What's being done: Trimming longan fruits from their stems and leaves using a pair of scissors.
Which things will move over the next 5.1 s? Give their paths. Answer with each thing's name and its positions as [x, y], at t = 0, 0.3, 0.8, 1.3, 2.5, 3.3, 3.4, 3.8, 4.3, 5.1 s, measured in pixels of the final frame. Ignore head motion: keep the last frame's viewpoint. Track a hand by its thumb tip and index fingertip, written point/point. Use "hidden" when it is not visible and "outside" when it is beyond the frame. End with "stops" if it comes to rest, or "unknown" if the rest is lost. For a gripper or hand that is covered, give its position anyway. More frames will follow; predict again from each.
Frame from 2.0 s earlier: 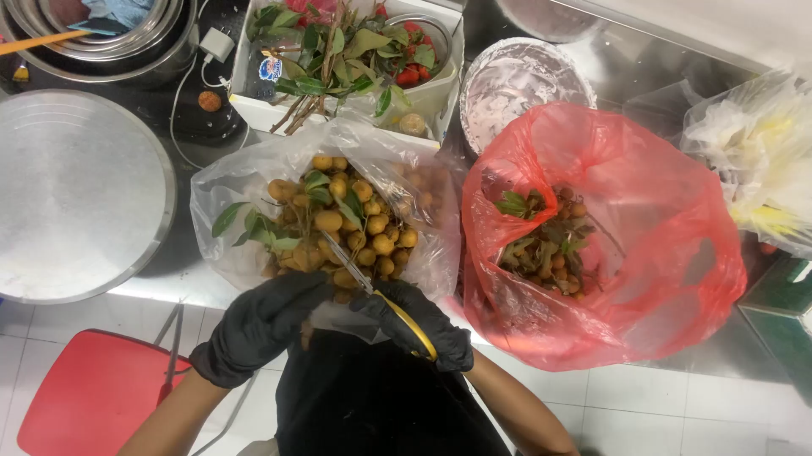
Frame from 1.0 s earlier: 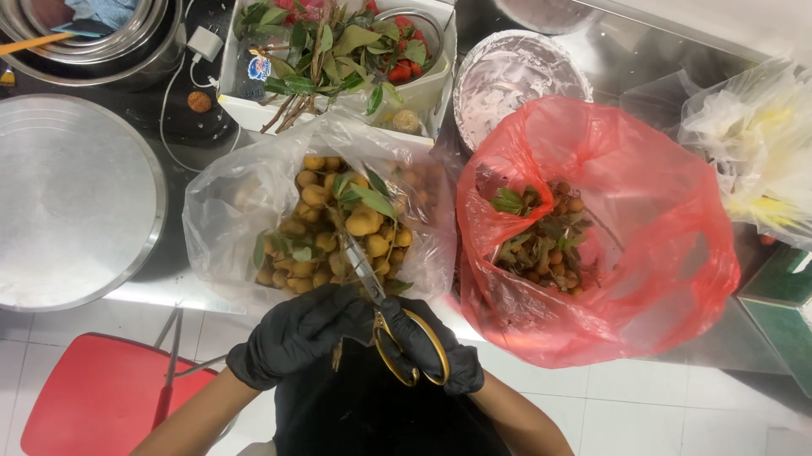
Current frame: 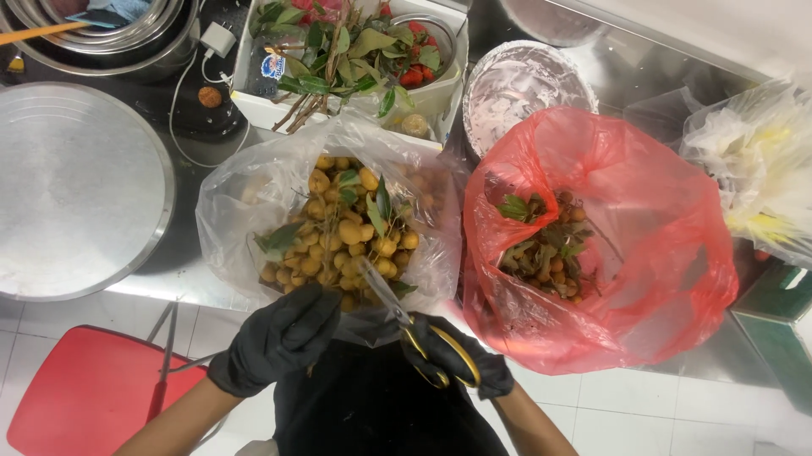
gold-handled scissors: [411, 324] [442, 344] [398, 311] [390, 306] [403, 303] [390, 289] [385, 289] [395, 286] [395, 302] [400, 273]
longan branch with small leaves: [340, 253] [335, 252] [347, 259] [358, 261] [347, 264] [347, 274] [345, 274] [335, 275] [280, 269] [247, 206]
left hand: [315, 335]/[335, 317] [328, 340]/[339, 320] [339, 352]/[348, 338] [364, 355]/[373, 333] [343, 346]/[361, 336] [349, 387]/[359, 357] [354, 374]/[364, 339] [309, 359]/[316, 323] [222, 346]/[216, 361] [145, 247]/[136, 279]
right hand: [414, 324]/[393, 342] [466, 344]/[438, 350] [403, 289]/[400, 347] [394, 305]/[379, 312] [411, 302]/[393, 303] [407, 272]/[383, 297] [391, 277]/[376, 300] [403, 279]/[393, 303] [423, 270]/[384, 294] [421, 249]/[373, 294]

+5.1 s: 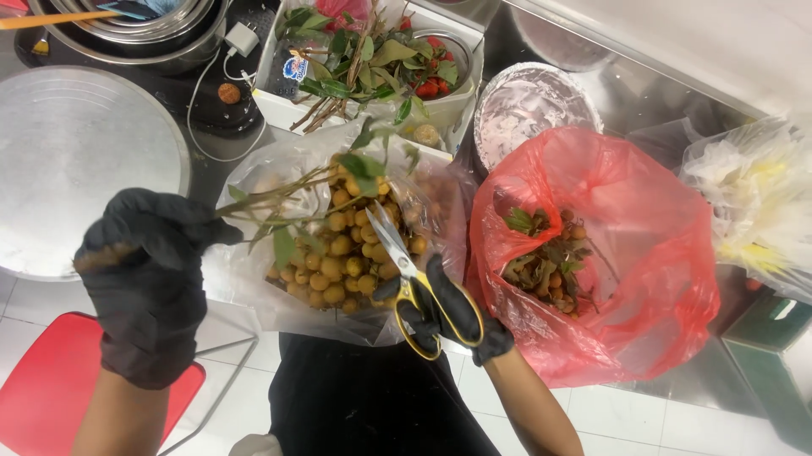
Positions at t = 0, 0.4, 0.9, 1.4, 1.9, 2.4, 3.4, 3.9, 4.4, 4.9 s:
gold-handled scissors: [414, 276] [397, 290] [388, 293] [452, 335] [626, 344] [661, 366] [714, 385] [755, 410] [686, 396] [558, 390]
longan branch with small leaves: [282, 200] [286, 213] [284, 219] [342, 25] [335, 25] stops
longan branch with long dark stem: hidden hidden hidden hidden [613, 250] [566, 238] [597, 232] [562, 226] [679, 246] [621, 227]
red plastic bag of longan branches: [593, 256] [593, 256] [593, 256] [593, 256] [593, 256] [593, 256] [605, 261] [639, 269] [613, 277] [613, 277]
left hand: [184, 232]/[173, 263] [205, 227]/[195, 223] [243, 193]/[242, 183] [317, 23]/[318, 18] [547, 233]/[568, 220] [579, 248]/[587, 226] [579, 228]/[581, 230] [563, 237]/[561, 233] [653, 236]/[673, 246] [571, 236]/[606, 233]
right hand: [436, 254]/[385, 296] [425, 274]/[391, 291] [395, 272]/[395, 319] [467, 320]/[419, 343] [643, 336]/[621, 318] [678, 363]/[665, 349] [745, 381]/[733, 369] [789, 428]/[787, 409] [717, 392]/[675, 350] [579, 375]/[521, 352]

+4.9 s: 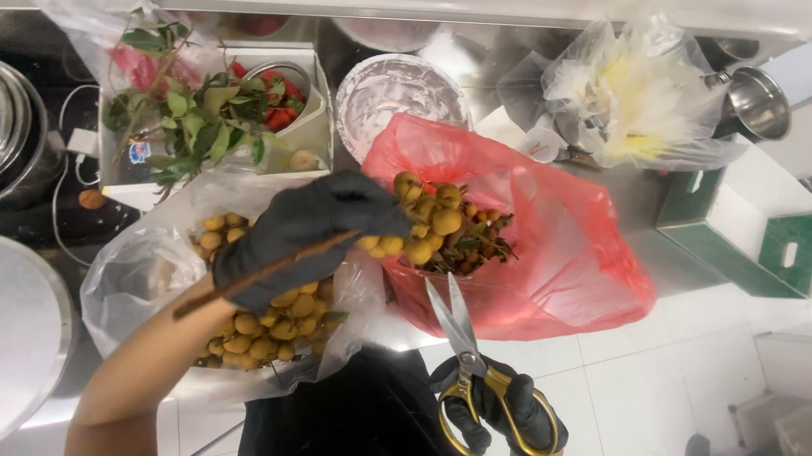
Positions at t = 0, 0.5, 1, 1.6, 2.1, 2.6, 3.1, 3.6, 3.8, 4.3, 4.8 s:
gold-handled scissors: [476, 372] [368, 361] [345, 338] [298, 346] [311, 351] [275, 345] [287, 332] [276, 322] [277, 315] [312, 338] [295, 344]
longan branch with long dark stem: [368, 231] [168, 377] [97, 347] [232, 353] [169, 351] [189, 371] [167, 341] [155, 355] [131, 347] [109, 330] [149, 322]
left hand: [372, 242]/[397, 227] [160, 407]/[188, 352] [102, 366]/[114, 325] [231, 373]/[253, 340] [175, 367]/[177, 340] [204, 368]/[201, 340] [190, 337]/[188, 323] [182, 352]/[184, 334] [159, 339]/[158, 329] [142, 337]/[144, 322] [208, 343]/[215, 329]
right hand: [485, 351]/[435, 349] [387, 355]/[373, 358] [354, 332]/[334, 353] [299, 335]/[293, 359] [322, 310]/[296, 351] [287, 308]/[261, 326] [283, 336]/[274, 352] [270, 332]/[268, 340] [268, 329]/[267, 336] [324, 318]/[319, 335] [308, 329]/[305, 362]

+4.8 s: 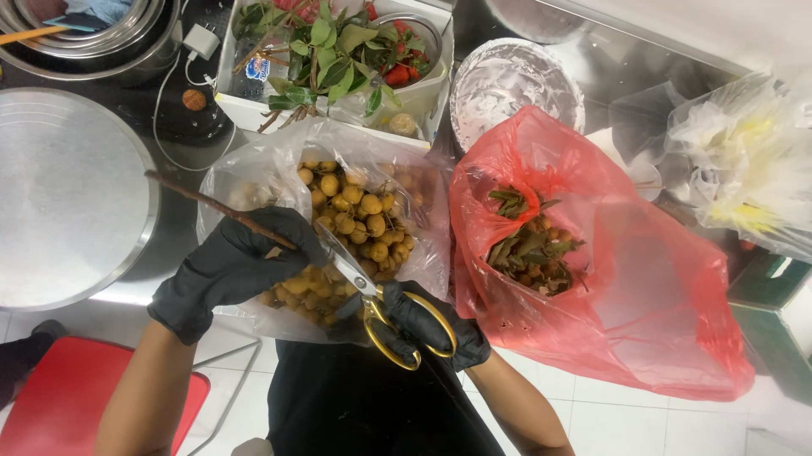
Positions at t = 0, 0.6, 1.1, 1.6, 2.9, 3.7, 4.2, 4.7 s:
gold-handled scissors: [374, 298] [391, 293] [390, 275] [383, 273] [419, 237] [514, 198] [463, 283] [537, 245]
longan branch with long dark stem: [260, 231] [259, 226] [296, 224] [355, 282] [347, 64] stops
clear plastic bag of longans: [325, 229] [325, 229] [325, 229] [325, 229] [330, 235] [328, 228] [341, 233] [341, 246]
left hand: [301, 268]/[314, 257] [306, 232]/[313, 210] [341, 233]/[352, 213] [372, 268]/[389, 250] [306, 277]/[304, 245] [316, 287]/[337, 234] [362, 342]/[365, 319] [310, 390]/[321, 381]
right hand: [394, 288]/[375, 317] [370, 329]/[389, 264] [388, 296]/[395, 259] [383, 284]/[386, 266] [421, 247]/[437, 225] [495, 218]/[512, 203] [444, 288]/[464, 279] [473, 275]/[505, 254]

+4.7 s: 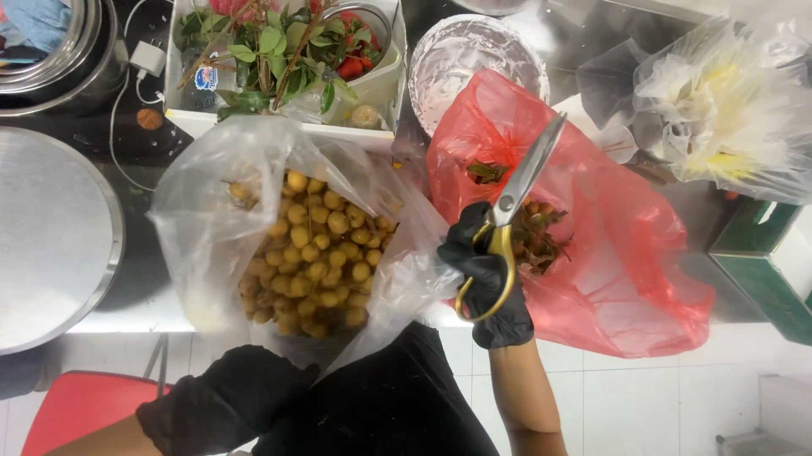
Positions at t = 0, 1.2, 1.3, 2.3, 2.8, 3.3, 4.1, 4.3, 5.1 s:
gold-handled scissors: [504, 218] [586, 369] [573, 354] [607, 262] [556, 358] [436, 281] [358, 284] [352, 290] [350, 296]
longan branch with long green leaves: hidden [526, 160] [536, 135] [411, 39] hidden hidden [257, 258] [282, 277] [257, 241]
red plastic bag of longan branches: [565, 222] [565, 222] [544, 198] [535, 192] [550, 211] stops
left hand: [296, 398]/[307, 387] [524, 165]/[516, 152] [568, 141]/[557, 126] [508, 42]/[507, 33] unknown
right hand: [444, 257]/[472, 232] [562, 370]/[550, 337] [555, 358]/[536, 324] [654, 268]/[577, 229] [577, 358]/[545, 340] [510, 302]/[451, 297] [412, 257]/[379, 274] [381, 269]/[358, 283] [390, 266]/[355, 301]

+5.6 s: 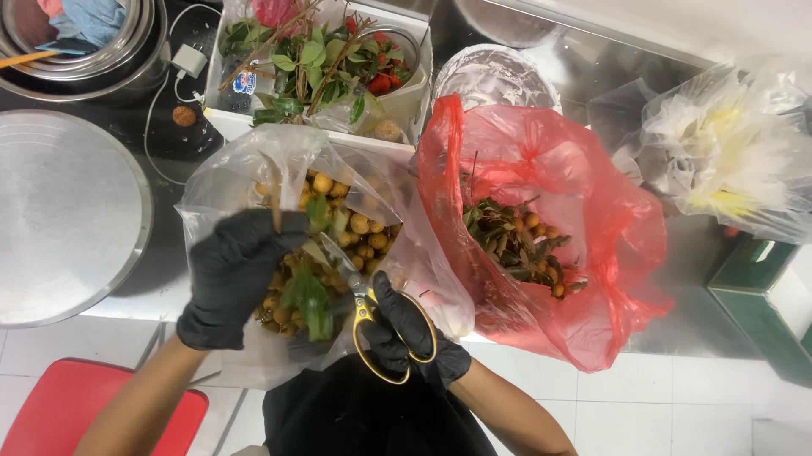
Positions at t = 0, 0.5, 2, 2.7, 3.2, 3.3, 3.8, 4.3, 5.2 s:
gold-handled scissors: [365, 299] [421, 318] [673, 346] [561, 336] [516, 344] [505, 347] [438, 360] [377, 326] [374, 314]
longan branch with long green leaves: [299, 253] [323, 8] [378, 56] stops
large leafy longan branch with thick stem: hidden hidden [584, 216] [554, 132] [385, 156] [341, 178] [313, 246] [330, 253] [315, 271]
red plastic bag of longan branches: [539, 232] [539, 232] [566, 249] [529, 221] stops
left hand: [288, 235]/[291, 217] outside [594, 163]/[606, 163] outside/[509, 11] [280, 143]/[267, 114] [238, 154]/[208, 121] [247, 222]/[260, 225] [302, 266]/[313, 279] [304, 298]/[320, 293]
right hand: [379, 276]/[383, 324] [449, 307]/[386, 333] [709, 357]/[668, 321] [593, 351]/[537, 334] unknown

